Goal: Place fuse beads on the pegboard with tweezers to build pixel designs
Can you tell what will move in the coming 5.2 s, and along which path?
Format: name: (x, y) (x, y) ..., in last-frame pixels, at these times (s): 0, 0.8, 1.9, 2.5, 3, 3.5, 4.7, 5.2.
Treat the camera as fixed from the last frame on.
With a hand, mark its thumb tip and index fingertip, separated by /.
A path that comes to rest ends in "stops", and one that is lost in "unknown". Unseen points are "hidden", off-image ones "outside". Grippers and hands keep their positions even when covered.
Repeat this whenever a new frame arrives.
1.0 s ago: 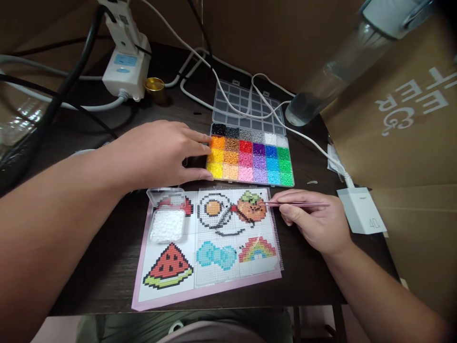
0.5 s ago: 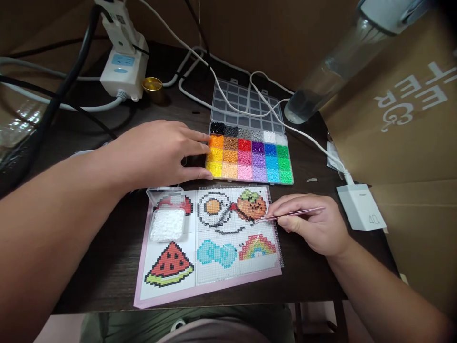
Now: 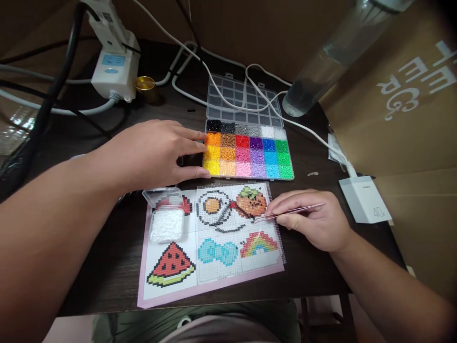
pink tweezers: (289, 212) (297, 264) (285, 261) (286, 262) (291, 263) (289, 261) (312, 228) (295, 215)
right hand: (267, 219)/(268, 223) (279, 243)/(268, 247) (270, 240)/(258, 239) (270, 240)/(259, 239) (273, 241)/(259, 240) (273, 240)/(260, 240) (283, 223)/(282, 223) (272, 221)/(269, 219)

